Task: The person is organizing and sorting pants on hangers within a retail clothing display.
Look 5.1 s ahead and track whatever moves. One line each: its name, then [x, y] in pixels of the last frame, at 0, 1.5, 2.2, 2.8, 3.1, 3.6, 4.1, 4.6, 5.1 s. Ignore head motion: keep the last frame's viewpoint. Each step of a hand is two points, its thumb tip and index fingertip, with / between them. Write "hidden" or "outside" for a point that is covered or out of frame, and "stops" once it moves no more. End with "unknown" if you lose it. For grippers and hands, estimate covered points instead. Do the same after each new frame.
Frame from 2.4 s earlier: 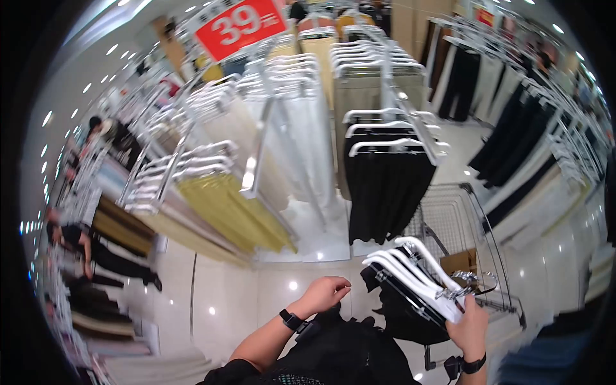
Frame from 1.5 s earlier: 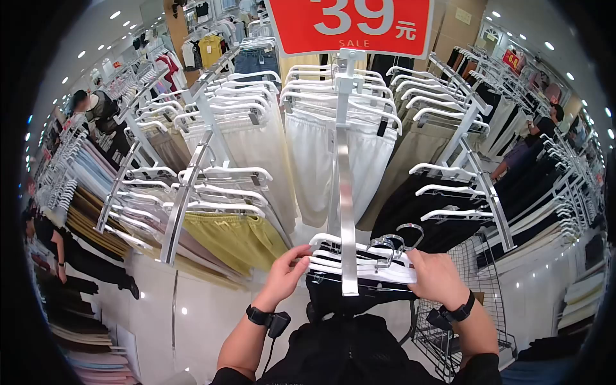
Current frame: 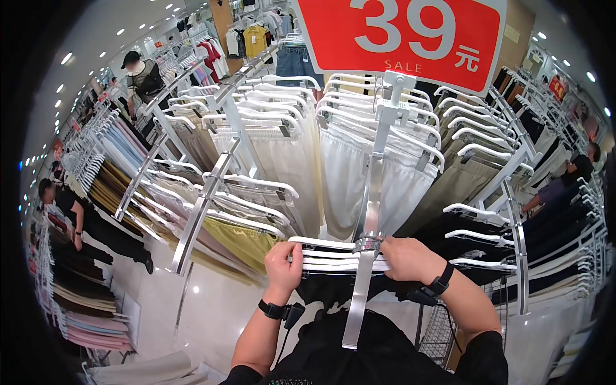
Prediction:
black shorts on white hanger: [342, 248] [328, 246] [357, 216] stops
black shorts on white hanger: [342, 258] [328, 253] [356, 254] [350, 251] [352, 241] [355, 235] stops
black shorts on white hanger: [342, 266] [311, 273] [349, 262] [349, 262] [349, 262] [349, 262] [350, 264] [352, 253] [354, 254]
black shorts on white hanger: [342, 287] [286, 317] [340, 288] stops
left hand: [299, 243]/[299, 244] [284, 299]/[281, 291] [284, 309]/[282, 303] [301, 308]/[300, 297] [351, 340]/[350, 299] [370, 340]/[383, 309] stops
right hand: [389, 266]/[378, 241] [390, 248]/[391, 245] [390, 202]/[391, 200] [388, 267]/[381, 259] [391, 243]/[385, 237] [394, 233]/[391, 226] [384, 278]/[380, 271] [391, 256]/[388, 251] [395, 274]/[396, 265]

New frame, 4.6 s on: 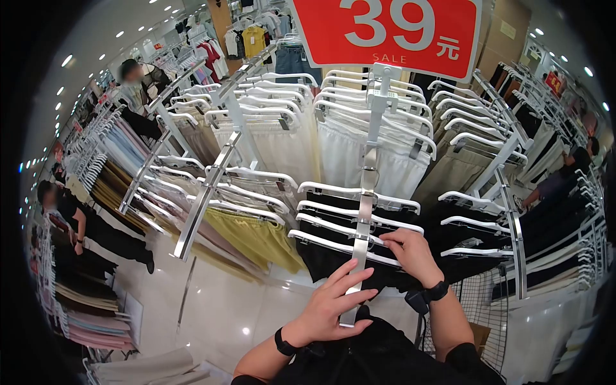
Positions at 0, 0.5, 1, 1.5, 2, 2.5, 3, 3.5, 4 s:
right hand: [387, 240]/[384, 235] [391, 256]/[392, 248] [383, 274]/[382, 265] [388, 264]/[385, 256] [388, 262]/[384, 254] [386, 265]/[383, 257] [386, 266]/[384, 257] [392, 262]/[391, 250] [396, 275]/[396, 259]

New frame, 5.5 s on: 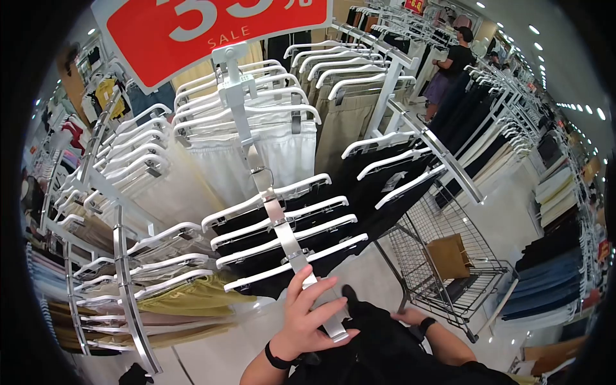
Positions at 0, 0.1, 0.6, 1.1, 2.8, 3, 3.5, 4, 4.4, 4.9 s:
left hand: [353, 326]/[342, 300] [352, 325]/[341, 298] [340, 317]/[306, 307] [342, 373]/[335, 377] unknown
right hand: [391, 317]/[395, 323] [394, 322]/[391, 334] [405, 315]/[405, 314] [407, 311]/[404, 313] unknown

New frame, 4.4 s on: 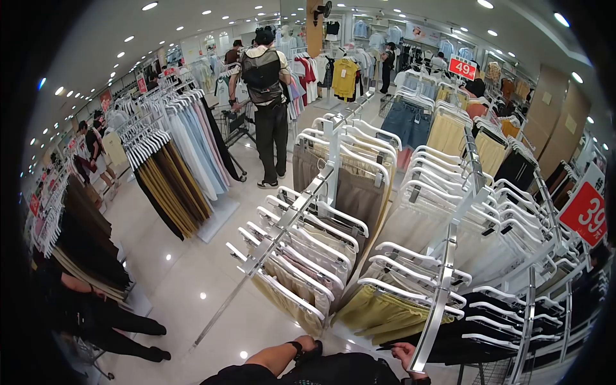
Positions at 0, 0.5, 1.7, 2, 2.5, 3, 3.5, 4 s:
yellow-green shorts on white hanger: [395, 316] [395, 316] [395, 316] [395, 316] [395, 316] [395, 316] [397, 333] [388, 345]
beige shorts on white hanger: [412, 279] [412, 279] [412, 279] [412, 279] [412, 279] [438, 298] [440, 319] [372, 302]
beige shorts on white hanger: [419, 263] [419, 263] [428, 270] [429, 269] [429, 269] [451, 284] [451, 304] [389, 290]
left hand: [320, 346]/[314, 346] [359, 338]/[361, 330] [436, 264]/[445, 249] [438, 258]/[452, 244] [452, 259]/[458, 253] [452, 274]/[456, 257] [448, 299]/[453, 279] [441, 307]/[451, 289]
right hand: [397, 346]/[397, 343] [420, 350]/[418, 346] [398, 362]/[402, 360] [399, 362]/[404, 361] [399, 361]/[403, 361] [399, 361]/[403, 360] [401, 360]/[403, 359] [397, 367]/[411, 345]

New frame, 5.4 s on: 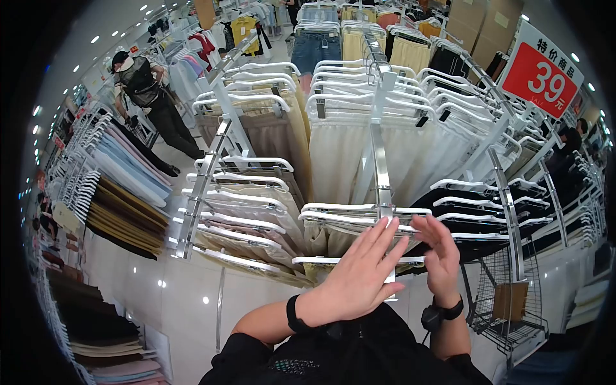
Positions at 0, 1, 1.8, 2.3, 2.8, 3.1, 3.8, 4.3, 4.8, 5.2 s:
yellow-green shorts on white hanger: [332, 269] [335, 276] [335, 276] [335, 276] [335, 276] [330, 274] [341, 252] [359, 248] stops
beige shorts on white hanger: [337, 241] [360, 241] [354, 228] [355, 212] stops
beige shorts on white hanger: [351, 213] [357, 193] [359, 182] stops
left hand: [397, 280]/[403, 230] [403, 293]/[393, 287] [404, 289]/[391, 287] [404, 289]/[394, 286] [405, 290]/[397, 285] [408, 294]/[397, 285] [406, 292]/[396, 285] [403, 295]/[397, 287] [407, 289]/[402, 286] [408, 281]/[403, 283]
right hand: [423, 255]/[424, 212] [376, 169]/[377, 149] [390, 187]/[384, 182] [392, 230]/[387, 218] [397, 254]/[387, 238] [394, 254]/[386, 239] [389, 212]/[387, 204] [391, 255]/[384, 249] stops

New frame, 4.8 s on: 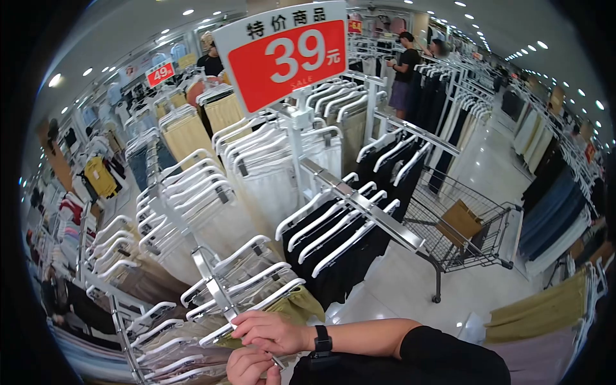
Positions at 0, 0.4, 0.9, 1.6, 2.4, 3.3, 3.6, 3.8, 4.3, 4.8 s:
left hand: [275, 363]/[269, 363] [267, 358]/[269, 360] [262, 362]/[269, 360] [258, 365]/[268, 360] [283, 378]/[270, 367] outside outside outside outside outside
right hand: [249, 341]/[244, 339] [251, 341]/[245, 339] [259, 344]/[249, 340] [257, 341]/[247, 339] [252, 339]/[244, 340] [262, 351]/[259, 347] [268, 343]/[265, 340] [266, 345]/[261, 341] [261, 348]/[255, 343] [259, 349]/[254, 343]

